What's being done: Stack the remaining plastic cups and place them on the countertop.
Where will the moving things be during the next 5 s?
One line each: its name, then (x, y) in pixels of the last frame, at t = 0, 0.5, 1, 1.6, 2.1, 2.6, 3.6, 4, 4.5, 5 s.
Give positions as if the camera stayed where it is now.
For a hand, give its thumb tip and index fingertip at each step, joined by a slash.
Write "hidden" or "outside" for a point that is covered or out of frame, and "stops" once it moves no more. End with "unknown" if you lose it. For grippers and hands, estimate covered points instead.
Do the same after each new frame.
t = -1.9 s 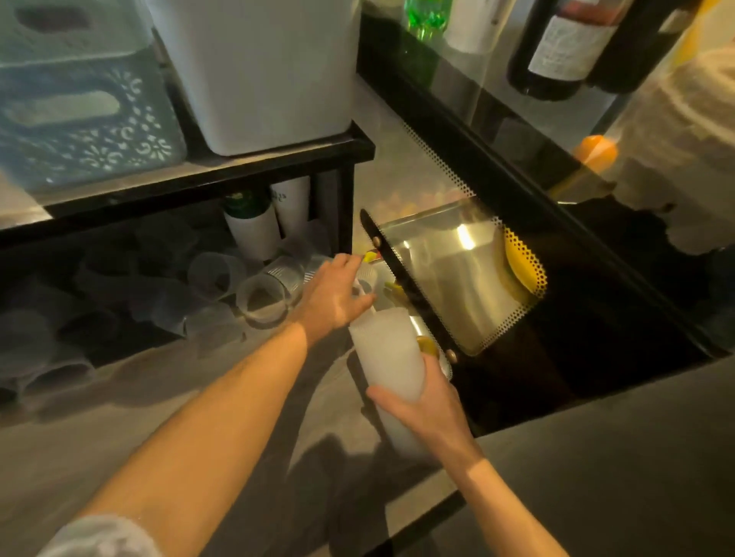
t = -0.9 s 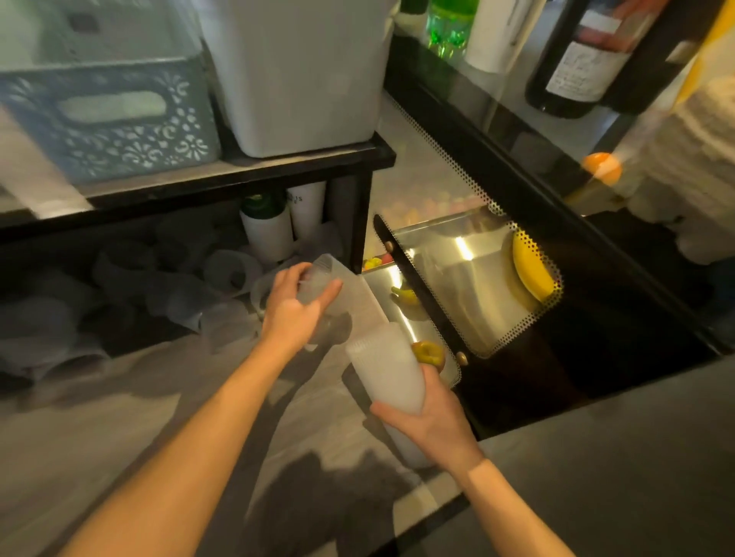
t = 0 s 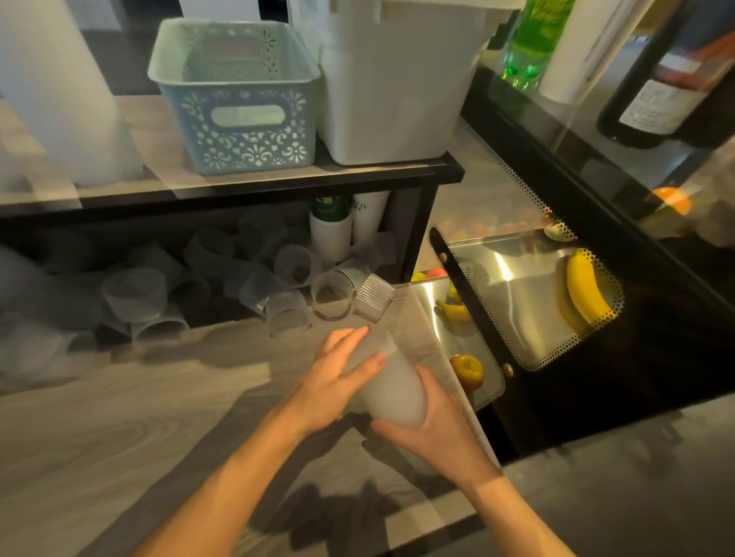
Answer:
stack of translucent ribbed plastic cups: (397, 393) (424, 376) (437, 374) (429, 384) (382, 397) (365, 410) (389, 378) (369, 374) (335, 374) (359, 367)
clear ribbed plastic cup: (373, 296) (383, 294) (385, 303) (372, 294) (346, 339) hidden hidden hidden hidden hidden
clear ribbed plastic cup: (287, 315) (287, 315) (287, 315) (287, 315) (287, 315) (287, 315) (286, 313) (285, 313) (294, 331) hidden
left hand: (379, 356)/(369, 324) (373, 306)/(374, 257) (384, 320)/(391, 282) (383, 301)/(362, 274) (358, 330)/(358, 286) (354, 348)/(359, 322) (304, 313)/(265, 317) (287, 304)/(259, 300) (302, 328)/(300, 305) (315, 296)/(311, 294)
right hand: (368, 426)/(398, 366) (402, 405)/(434, 360) (415, 389)/(444, 360) (405, 402)/(438, 365) (360, 428)/(389, 371) (345, 444)/(367, 378) (371, 405)/(394, 357) (352, 400)/(378, 360) (318, 410)/(339, 353) (342, 400)/(368, 352)

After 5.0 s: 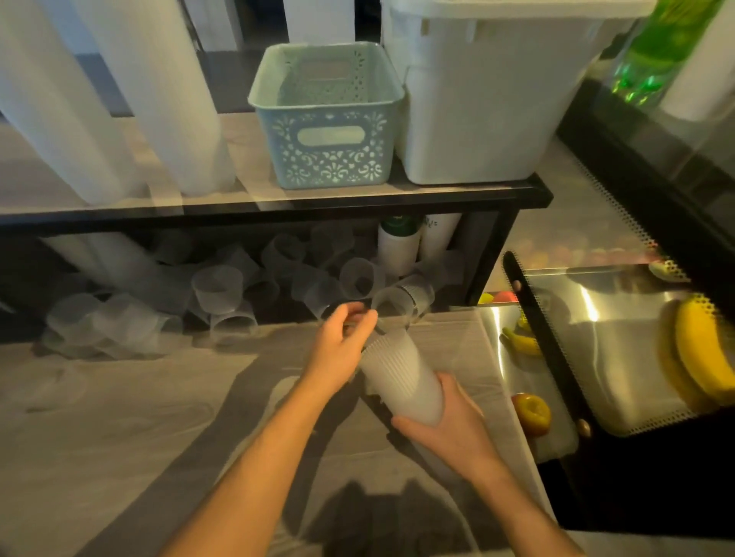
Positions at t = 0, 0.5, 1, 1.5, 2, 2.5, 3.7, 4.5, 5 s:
stack of translucent ribbed plastic cups: (411, 393) (448, 386) (424, 377) (395, 399) (395, 423) (449, 412) (397, 394) (451, 392) (484, 402)
clear ribbed plastic cup: (361, 278) (361, 278) (356, 278) (351, 324) hidden hidden hidden hidden hidden
clear ribbed plastic cup: (392, 308) (392, 308) (392, 308) (392, 308) (392, 308) (393, 307) (357, 332) hidden hidden
left hand: (376, 313)/(371, 310) (377, 296)/(357, 299) (356, 268)/(339, 270) (348, 318)/(346, 297) (361, 377)/(375, 337) (401, 329)/(372, 286) (365, 331)/(356, 311) (423, 300)/(401, 275) (424, 311)/(405, 298)
right hand: (390, 424)/(423, 378) (427, 410)/(460, 372) (404, 404)/(437, 364) (374, 435)/(409, 378) (370, 460)/(406, 397) (423, 441)/(466, 389) (373, 438)/(408, 378) (426, 419)/(465, 372) (456, 428)/(498, 389)

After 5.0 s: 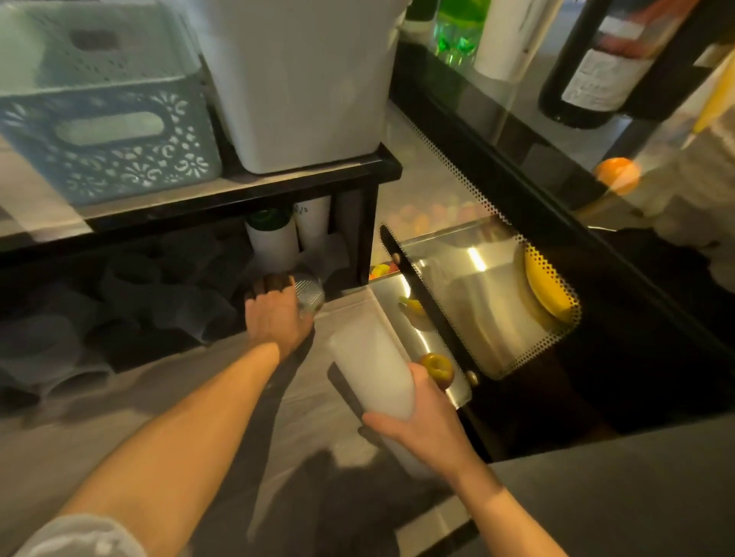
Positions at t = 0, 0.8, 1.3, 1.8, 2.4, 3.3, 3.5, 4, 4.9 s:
stack of translucent ribbed plastic cups: (382, 385) (307, 397) (284, 422) (356, 369) (389, 368) (332, 390) (304, 399) (306, 413) (379, 350)
clear ribbed plastic cup: (304, 295) (208, 340) hidden hidden hidden hidden hidden hidden hidden
clear ribbed plastic cup: hidden (298, 279) (298, 279) (298, 279) (298, 277) (250, 325) (234, 346) hidden hidden
left hand: (312, 305)/(291, 297) (198, 343)/(195, 296) (224, 372)/(244, 339) (297, 286)/(281, 271) (328, 281)/(297, 259) (234, 310)/(241, 278) (222, 333)/(236, 296) (266, 347)/(280, 317) (344, 264)/(327, 234)
right hand: (360, 422)/(394, 366) (289, 443)/(316, 365) (271, 470)/(293, 389) (339, 402)/(372, 351) (364, 393)/(404, 353) (308, 429)/(347, 371) (283, 450)/(318, 376) (286, 459)/(318, 385) (361, 381)/(399, 339)

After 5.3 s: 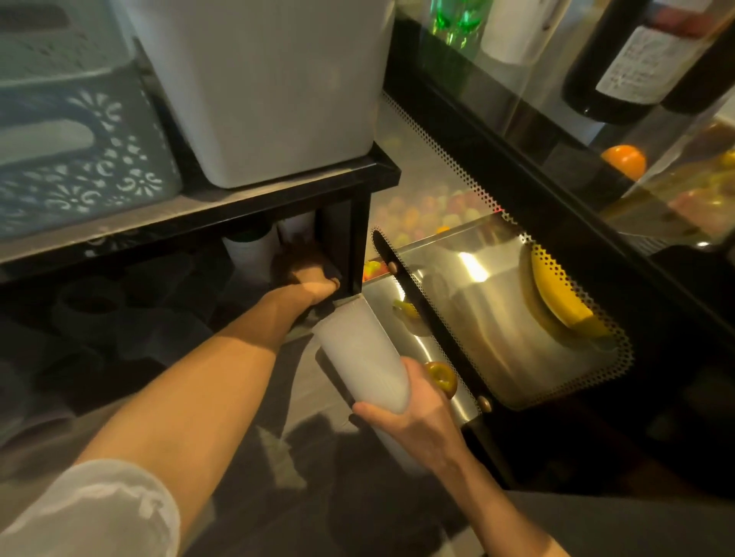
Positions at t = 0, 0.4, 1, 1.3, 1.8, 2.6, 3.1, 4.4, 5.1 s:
stack of translucent ribbed plastic cups: (372, 373) (346, 387) (256, 445) (229, 479) (246, 480) (276, 434) (286, 432) (252, 449) (278, 435)
clear ribbed plastic cup: (310, 258) (279, 297) (149, 388) (114, 420) hidden hidden hidden hidden hidden
clear ribbed plastic cup: (177, 340) (177, 340) (177, 340) (177, 340) (177, 340) (182, 346) (167, 370) hidden hidden
clear ribbed plastic cup: (125, 346) (125, 346) (125, 346) (125, 346) (125, 346) (125, 346) (125, 346) (125, 346) (164, 355)
left hand: (336, 277)/(314, 243) (278, 282)/(264, 298) (157, 366)/(174, 341) (127, 391)/(130, 362) (154, 429)/(168, 396) (179, 336)/(169, 357) (182, 373)/(161, 379) (117, 399)/(87, 384) (178, 367)/(150, 369)
right hand: (354, 409)/(390, 359) (321, 424)/(363, 370) (231, 503)/(278, 422) (199, 545)/(251, 449) (227, 540)/(264, 449) (256, 482)/(298, 408) (273, 485)/(309, 400) (231, 510)/(274, 420) (257, 485)/(297, 404)

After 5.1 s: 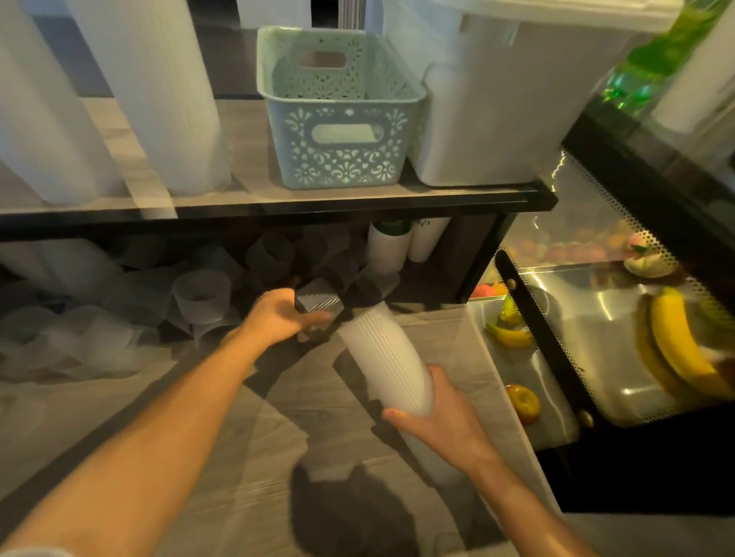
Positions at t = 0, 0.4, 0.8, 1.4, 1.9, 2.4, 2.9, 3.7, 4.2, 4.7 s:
stack of translucent ribbed plastic cups: (400, 385) (363, 391) (334, 391) (403, 380) (440, 371) (436, 367) (413, 386) (301, 425) (292, 436) (304, 422)
clear ribbed plastic cup: (318, 303) (280, 315) (260, 326) hidden hidden hidden hidden hidden hidden hidden
clear ribbed plastic cup: (377, 284) (377, 284) (377, 284) (377, 284) (377, 284) (388, 292) (348, 283) (245, 342) hidden hidden
left hand: (331, 313)/(305, 311) (278, 297)/(279, 290) (265, 303)/(277, 278) (352, 270)/(347, 281) (406, 293)/(378, 261) (396, 293)/(373, 282) (356, 289)/(343, 283) (221, 366)/(227, 323) (195, 354)/(189, 324) (227, 299)/(192, 300)
right hand: (381, 415)/(416, 368) (347, 428)/(379, 377) (318, 435)/(348, 373) (388, 415)/(422, 361) (421, 395)/(458, 361) (412, 390)/(451, 356) (393, 415)/(430, 371) (284, 483)/(323, 411) (274, 490)/(315, 411) (282, 467)/(325, 401)

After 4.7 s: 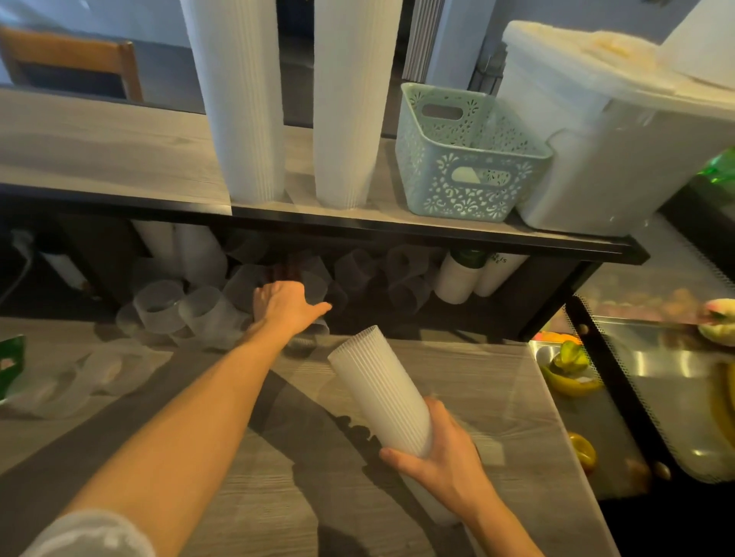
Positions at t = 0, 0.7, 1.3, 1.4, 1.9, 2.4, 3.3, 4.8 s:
stack of translucent ribbed plastic cups: (396, 419) (384, 421) (361, 415) (363, 417) (380, 408) (400, 400) (357, 405) (342, 422)
clear ribbed plastic cup: (304, 287) (295, 330) hidden hidden hidden hidden hidden hidden
clear ribbed plastic cup: (308, 336) (308, 336) (308, 336) (308, 336) (308, 336) (314, 327) (289, 342) hidden
left hand: (328, 300)/(295, 297) (292, 318)/(284, 302) (317, 343)/(321, 326) (325, 346)/(326, 329) (292, 307)/(288, 320) (332, 318)/(294, 337) (281, 328)/(284, 295) (219, 327)/(217, 296)
right hand: (382, 454)/(412, 405) (376, 463)/(401, 409) (352, 458)/(370, 393) (354, 459)/(373, 396) (367, 435)/(382, 382) (385, 422)/(405, 369) (349, 445)/(363, 378) (327, 450)/(348, 383)

